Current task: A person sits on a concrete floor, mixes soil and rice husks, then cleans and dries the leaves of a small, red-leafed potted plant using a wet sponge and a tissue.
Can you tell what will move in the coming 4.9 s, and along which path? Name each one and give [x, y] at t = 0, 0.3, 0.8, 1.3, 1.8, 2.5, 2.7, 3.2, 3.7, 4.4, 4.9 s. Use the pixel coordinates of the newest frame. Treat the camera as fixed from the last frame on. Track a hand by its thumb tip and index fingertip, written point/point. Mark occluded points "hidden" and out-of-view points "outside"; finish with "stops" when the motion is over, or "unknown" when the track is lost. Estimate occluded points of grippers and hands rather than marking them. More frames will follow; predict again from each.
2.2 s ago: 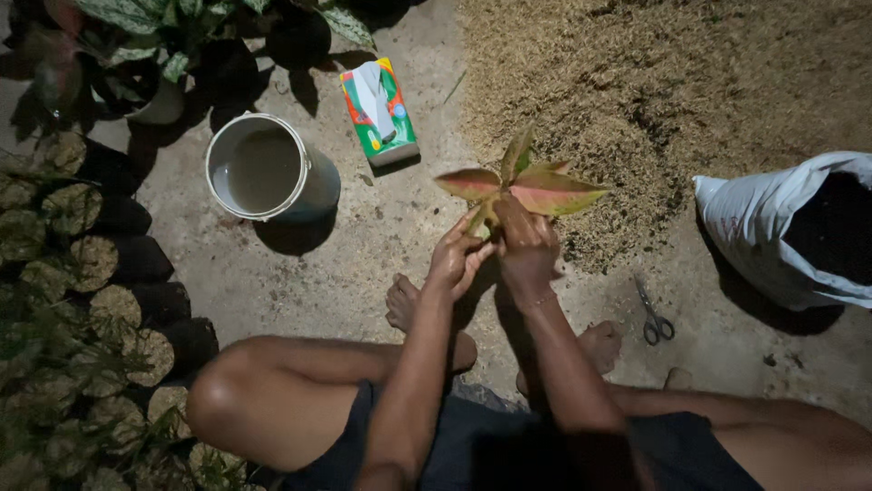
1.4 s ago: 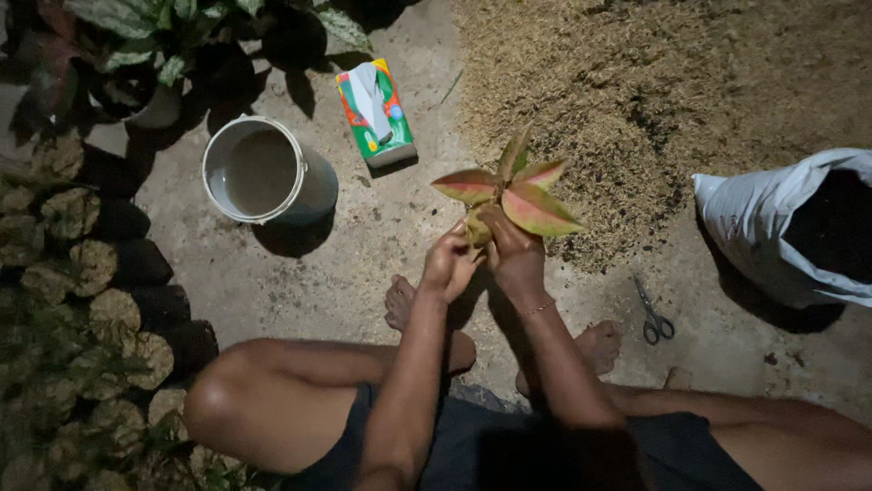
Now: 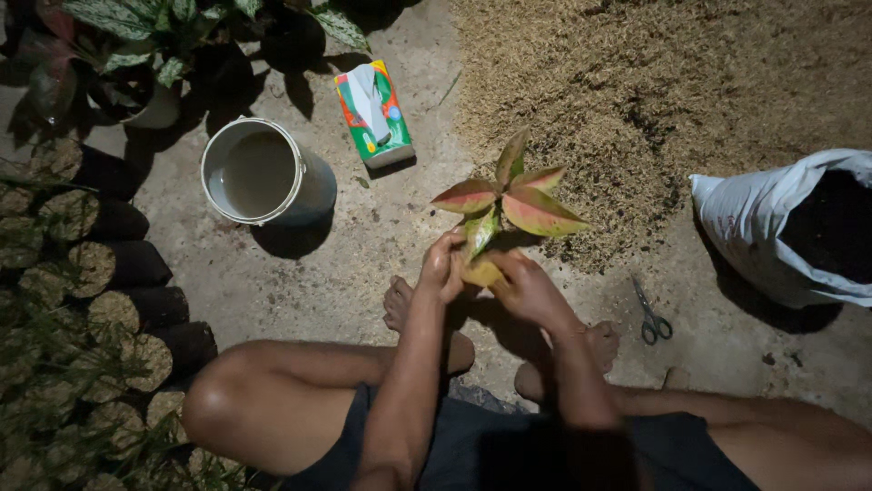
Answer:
yellow wet sponge: [484, 274] [537, 280] [506, 282] [500, 265] [486, 230] [579, 227] [476, 281] [582, 243] [638, 257] [626, 255] [546, 216]
left hand: [466, 240]/[476, 225] [441, 231]/[434, 229] [502, 247]/[508, 227] [475, 235]/[479, 216] [466, 216]/[476, 217] [513, 289]/[510, 259] [517, 299]/[524, 288] [458, 262]/[461, 250] [491, 212]/[498, 197] [496, 221]/[489, 232] [506, 231]/[493, 204]
right hand: [498, 292]/[482, 272] [532, 280]/[538, 274] [503, 257]/[504, 262] [497, 245]/[511, 232] [490, 249]/[483, 235] [568, 266]/[581, 228] [483, 298]/[482, 270] [588, 262]/[584, 239] [650, 252]/[663, 234] [634, 247]/[648, 231] [552, 241]/[561, 213]

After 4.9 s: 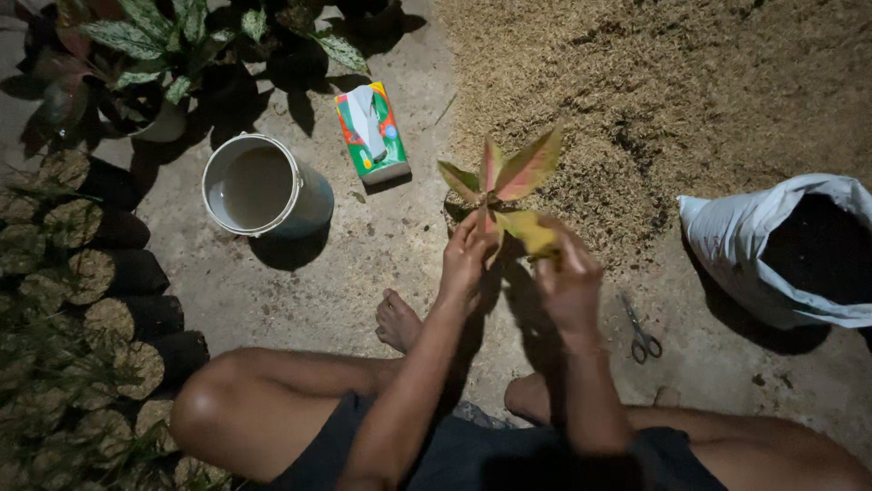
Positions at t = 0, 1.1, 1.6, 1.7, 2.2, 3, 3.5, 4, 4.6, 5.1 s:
yellow wet sponge: [531, 235] [502, 239] [473, 240] [469, 254] [532, 289] [508, 257] [480, 226] [463, 253] [486, 304] [550, 308]
left hand: [494, 249]/[483, 222] [473, 250]/[473, 223] [437, 230]/[476, 219] [427, 230]/[475, 221] [479, 252]/[464, 224] [470, 247]/[476, 221] [457, 237]/[467, 224] [421, 222]/[470, 220] [426, 222]/[468, 222] [452, 213]/[451, 215]
right hand: [538, 258]/[545, 232] [504, 262]/[500, 239] [483, 263]/[475, 239] [484, 275]/[474, 250] [534, 300]/[534, 285] [500, 272]/[517, 251] [484, 253]/[489, 224] [479, 277]/[470, 255] [487, 318]/[484, 299] [548, 303]/[553, 289]

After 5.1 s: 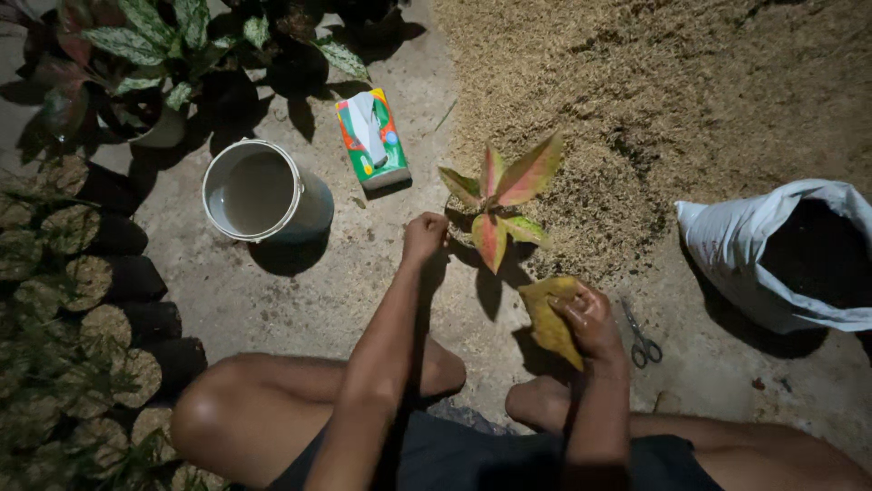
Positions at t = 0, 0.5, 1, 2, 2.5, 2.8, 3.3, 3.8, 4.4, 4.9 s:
yellow wet sponge: [550, 312] [551, 307] [537, 295] [462, 222] [488, 227] [455, 238] [474, 264] [491, 214] [448, 246] [485, 240]
left hand: [451, 218]/[451, 220] [470, 241]/[465, 242] [457, 254]/[456, 252] [456, 233]/[458, 203] [454, 243]/[461, 211] [438, 231]/[452, 210] [463, 246]/[464, 222] [441, 223]/[441, 218] [412, 219]/[461, 215] [465, 229]/[466, 201]
right hand: [549, 308]/[554, 293] [548, 299]/[554, 285] [535, 296]/[550, 272] [471, 246]/[469, 217] [494, 252]/[493, 219] [472, 254]/[459, 234] [481, 291]/[472, 267] [496, 238]/[501, 210] [463, 265]/[449, 241] [487, 267]/[493, 242]

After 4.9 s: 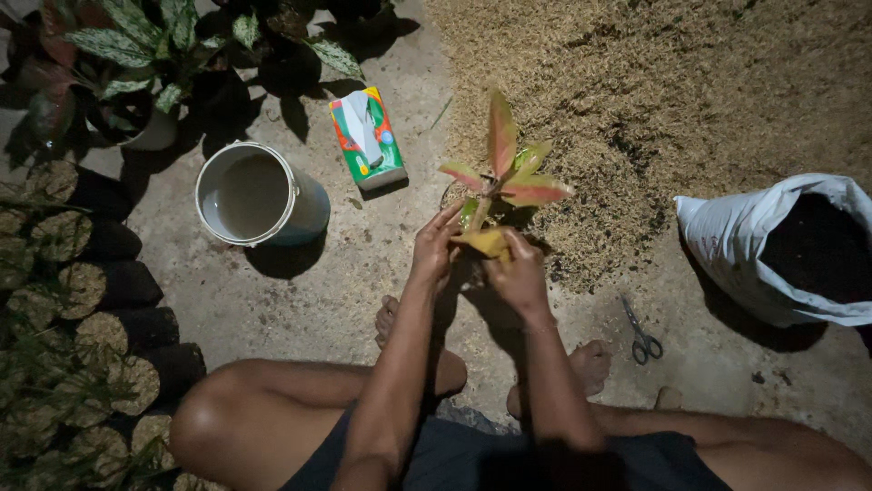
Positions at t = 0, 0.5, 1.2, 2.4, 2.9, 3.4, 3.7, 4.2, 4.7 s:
yellow wet sponge: [485, 243] [495, 217] [468, 228] [494, 268] [490, 215] [461, 245] [510, 241] [465, 268] [540, 285]
left hand: [465, 232]/[465, 204] [460, 206]/[463, 194] [469, 231]/[462, 200] [474, 226]/[484, 209] [471, 233]/[480, 215] [450, 216]/[463, 216] [467, 225]/[468, 216] [451, 210]/[471, 212] [452, 226]/[453, 228]
right hand: [487, 270]/[493, 245] [498, 243]/[508, 214] [481, 247]/[475, 218] [491, 255]/[501, 252] [481, 240]/[502, 218] [476, 263]/[460, 237] [502, 259]/[512, 237] [476, 283]/[467, 264] [533, 288]/[539, 272]

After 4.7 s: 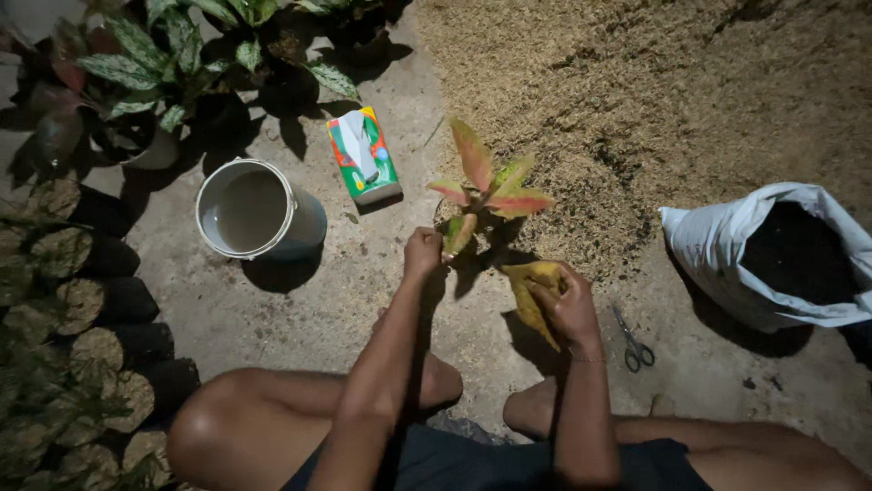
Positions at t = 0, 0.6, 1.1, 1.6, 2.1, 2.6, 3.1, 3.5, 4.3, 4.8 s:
yellow wet sponge: [531, 292] [544, 282] [523, 246] [471, 235] [468, 233] [458, 261] [499, 298] [504, 280] [458, 254] [467, 286]
left hand: [445, 237]/[446, 239] [476, 264]/[478, 273] [442, 224]/[446, 225] [467, 251]/[455, 233] [469, 260]/[456, 236] [431, 256]/[440, 252] [453, 261]/[442, 230] [463, 245]/[470, 227] [426, 231]/[454, 232] [426, 231]/[444, 244]
right hand: [524, 295]/[531, 280] [540, 280]/[553, 263] [510, 264]/[523, 246] [477, 258]/[479, 231] [480, 252]/[472, 226] [475, 281]/[458, 257] [497, 316]/[492, 288] [502, 277]/[516, 266] [476, 272]/[461, 247] [474, 309]/[466, 287]

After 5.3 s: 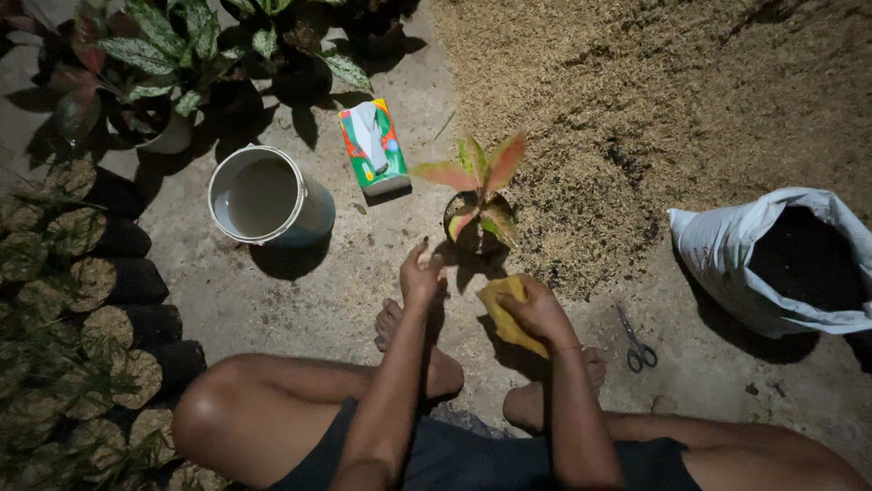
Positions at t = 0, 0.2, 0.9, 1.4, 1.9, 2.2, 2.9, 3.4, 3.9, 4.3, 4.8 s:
small red-leafed potted plant: [480, 209] [480, 209] [480, 208] [474, 208] [475, 208] [475, 208] [477, 204] [444, 198] [381, 133] [409, 58] [401, 120]
yellow wet sponge: [508, 307] [502, 305] [512, 300] [505, 298] [511, 293] [513, 293] [534, 287] [534, 289] [493, 243] [485, 170] [463, 213]
left hand: [444, 257]/[428, 244] [438, 261]/[425, 242] [463, 242]/[453, 233] [465, 252]/[454, 242] [456, 257]/[443, 248] [435, 258]/[428, 247] [471, 244]/[463, 222] [429, 223]/[429, 220] [347, 177]/[355, 186] [357, 116]/[368, 129] [381, 186]/[378, 187]
right hand: [494, 306]/[501, 295] [495, 299]/[504, 277] [505, 293]/[518, 276] [501, 293]/[511, 278] [507, 291]/[517, 273] [512, 291]/[522, 273] [539, 273]/[553, 267] [545, 280]/[540, 265] [520, 236]/[519, 218] [490, 200]/[488, 198] [460, 259]/[450, 255]

